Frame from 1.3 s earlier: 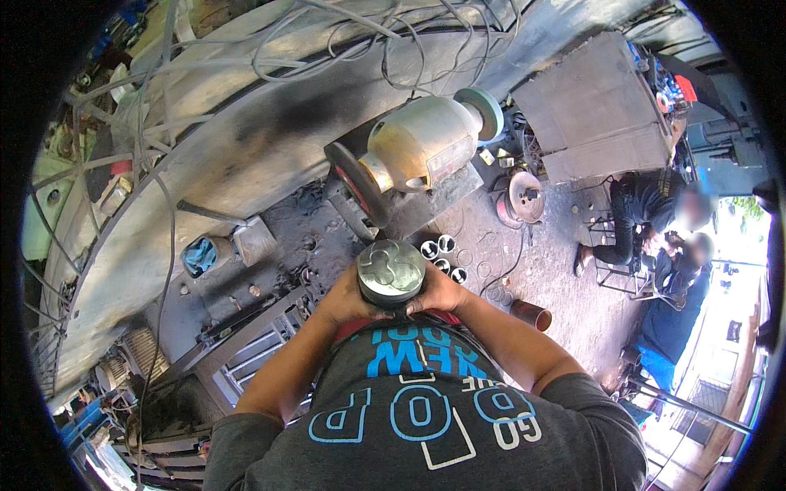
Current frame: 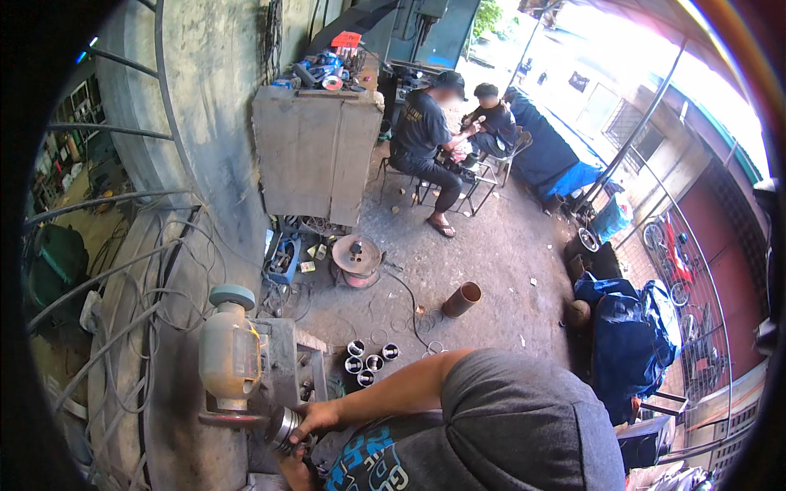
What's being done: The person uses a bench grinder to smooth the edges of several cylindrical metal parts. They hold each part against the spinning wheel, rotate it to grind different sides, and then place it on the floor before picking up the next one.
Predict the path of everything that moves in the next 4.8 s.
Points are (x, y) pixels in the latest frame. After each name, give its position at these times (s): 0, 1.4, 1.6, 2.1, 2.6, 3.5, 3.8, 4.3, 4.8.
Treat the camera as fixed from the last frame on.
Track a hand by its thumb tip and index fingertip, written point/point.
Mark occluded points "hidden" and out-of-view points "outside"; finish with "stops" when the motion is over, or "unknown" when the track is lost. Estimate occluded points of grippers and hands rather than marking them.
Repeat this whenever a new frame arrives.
grooved metal piston: (285, 430) (283, 439) (286, 431) (298, 412) (291, 418) (291, 423) (286, 433) (295, 419) (286, 442)
left hand: (296, 444)/(294, 435) (300, 445)/(278, 433) (306, 439)/(280, 430) (316, 421)/(293, 409) (308, 424)/(290, 416) (314, 429)/(287, 423) (309, 439)/(283, 433) (316, 427)/(289, 419) (310, 446)/(277, 441)
right hand: (294, 439)/(281, 426) (291, 440)/(284, 437) (293, 434)/(287, 431) (304, 414)/(298, 413) (297, 420)/(298, 422) (296, 425)/(293, 424) (292, 435)/(289, 434) (302, 422)/(295, 421) (296, 443)/(284, 441)

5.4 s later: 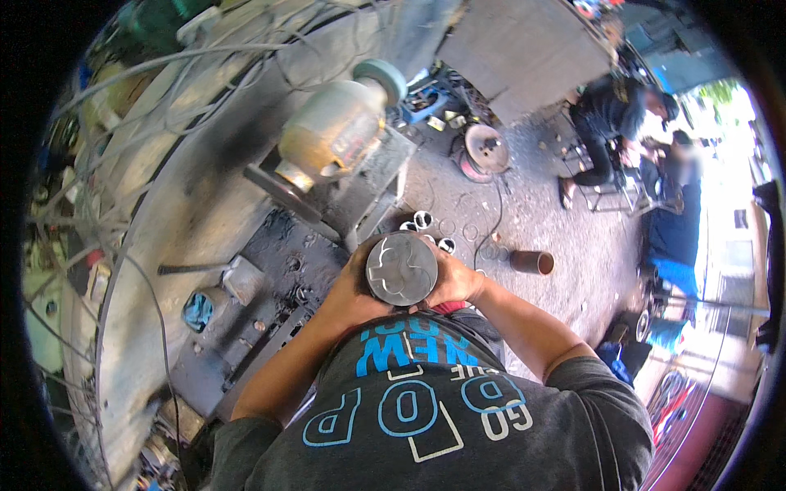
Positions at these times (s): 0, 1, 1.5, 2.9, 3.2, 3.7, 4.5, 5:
grooved metal piston: (400, 270) (446, 294) (511, 297) (398, 277) (434, 294) (471, 318) (338, 258) (332, 248)
left hand: (411, 307)/(388, 239) (442, 326)/(453, 284) (517, 328)/(526, 284) (406, 276)/(385, 269) (443, 307)/(419, 286) (473, 340)/(471, 320) (358, 281)/(307, 249) (354, 271)/(303, 240)
right hand: (414, 313)/(401, 234) (509, 303)/(476, 277) (577, 324)/(550, 312) (484, 316)/(491, 312) (469, 328)/(465, 319) (496, 335)/(453, 309) (359, 266)/(340, 261) (344, 248)/(331, 258)

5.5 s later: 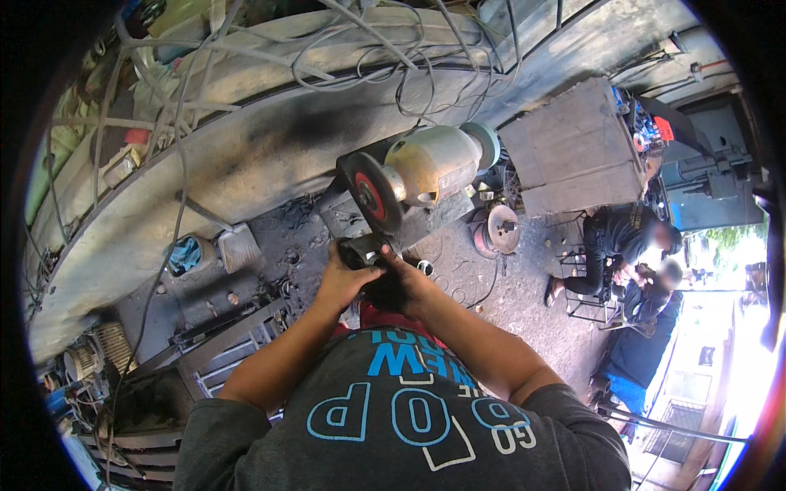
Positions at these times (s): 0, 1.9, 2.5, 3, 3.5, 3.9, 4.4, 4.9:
grooved metal piston: (366, 253) (380, 265) (378, 268) (374, 254) (375, 256) (386, 265) (382, 262) (374, 259)
left hand: (381, 272)/(353, 240) (385, 305)/(357, 242) (385, 303)/(358, 246) (386, 280)/(358, 242) (386, 282)/(359, 240) (394, 302)/(365, 242) (395, 296)/(361, 238) (391, 281)/(360, 246)
right hand: (387, 247)/(360, 265) (398, 279)/(374, 265) (394, 282)/(374, 271) (387, 256)/(368, 273) (389, 256)/(366, 271) (405, 279)/(377, 269) (396, 265)/(371, 272) (391, 261)/(371, 278)

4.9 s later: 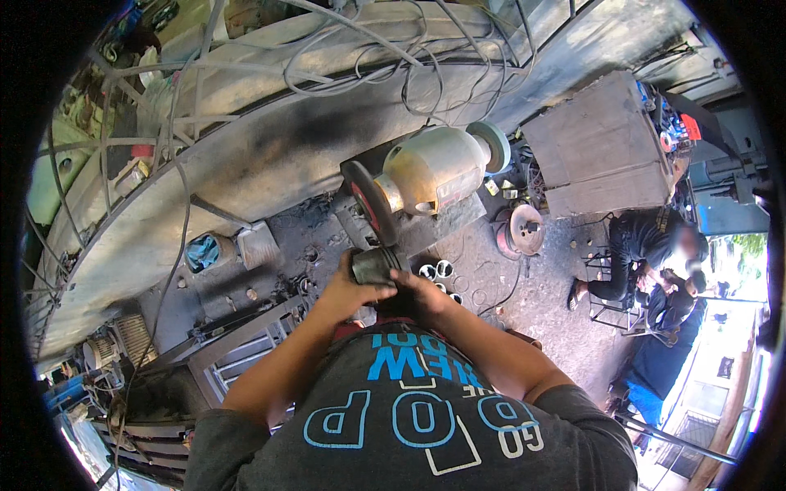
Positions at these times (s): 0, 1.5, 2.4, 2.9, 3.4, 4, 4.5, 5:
left hand: (391, 292)/(363, 254) (390, 308)/(364, 252) (387, 290)/(360, 250) (393, 306)/(366, 260) (393, 304)/(364, 256) (393, 325)/(358, 254) (379, 286)/(354, 256) (381, 285)/(353, 252)
right hand: (392, 271)/(374, 286) (399, 288)/(375, 280) (391, 263)/(371, 280) (394, 279)/(373, 287) (402, 280)/(377, 286) (399, 303)/(380, 278) (386, 271)/(367, 283) (388, 268)/(366, 280)

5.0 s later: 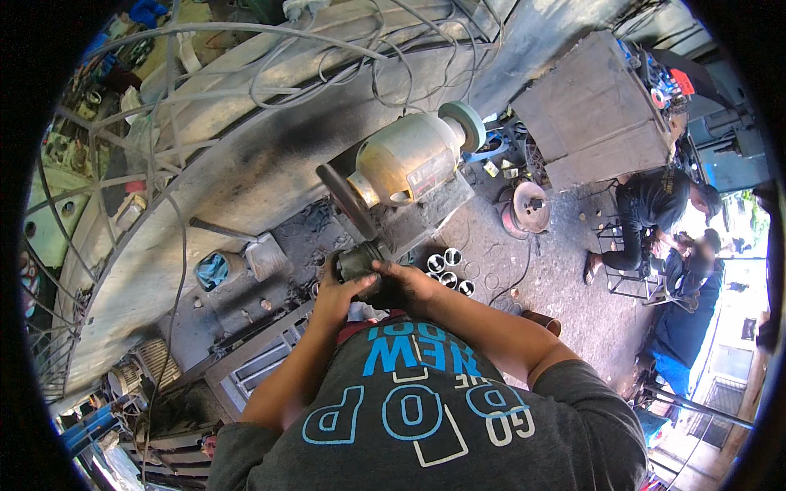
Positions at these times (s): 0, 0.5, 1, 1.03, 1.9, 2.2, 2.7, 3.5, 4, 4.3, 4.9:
grooved metal piston: (360, 264) (362, 259) (367, 263) (365, 262) (374, 271) (360, 268) (368, 273) (378, 264) (387, 283) (378, 265) (372, 266)
left hand: (372, 280)/(344, 252) (366, 265)/(358, 250) (374, 281)/(351, 251) (374, 279)/(352, 251) (386, 303)/(348, 249) (376, 291)/(342, 253) (381, 309)/(347, 253) (387, 266)/(378, 245) (373, 257)/(390, 263) (374, 262)/(371, 251) (374, 275)/(356, 248)
right hand: (376, 263)/(359, 277) (380, 249)/(356, 272) (382, 260)/(362, 276) (381, 259)/(360, 274) (391, 281)/(368, 273) (379, 262)/(358, 277) (382, 276)/(361, 277) (395, 254)/(373, 272) (398, 251)/(371, 268) (392, 262)/(372, 273) (392, 276)/(372, 275)

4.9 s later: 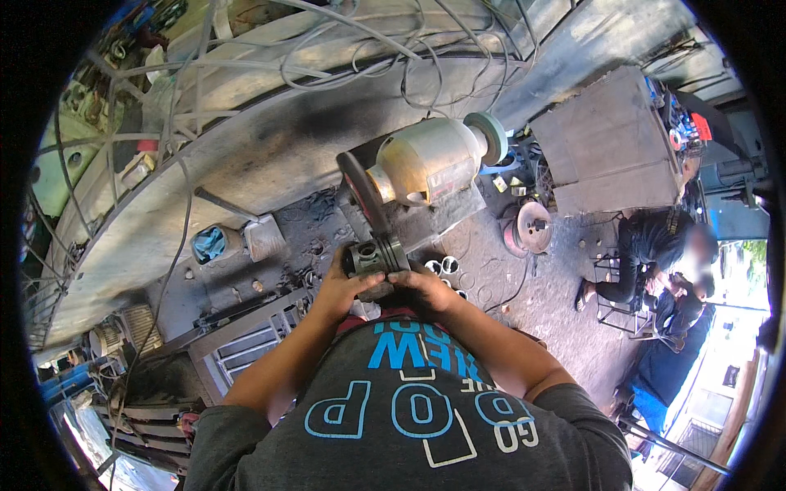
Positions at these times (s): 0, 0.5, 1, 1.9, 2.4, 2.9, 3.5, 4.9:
left hand: (378, 271)/(362, 242) (382, 291)/(353, 248) (384, 299)/(353, 245) (369, 274)/(361, 257) (368, 272)/(359, 250) (377, 275)/(366, 247) (372, 279)/(357, 247) (377, 272)/(357, 246)

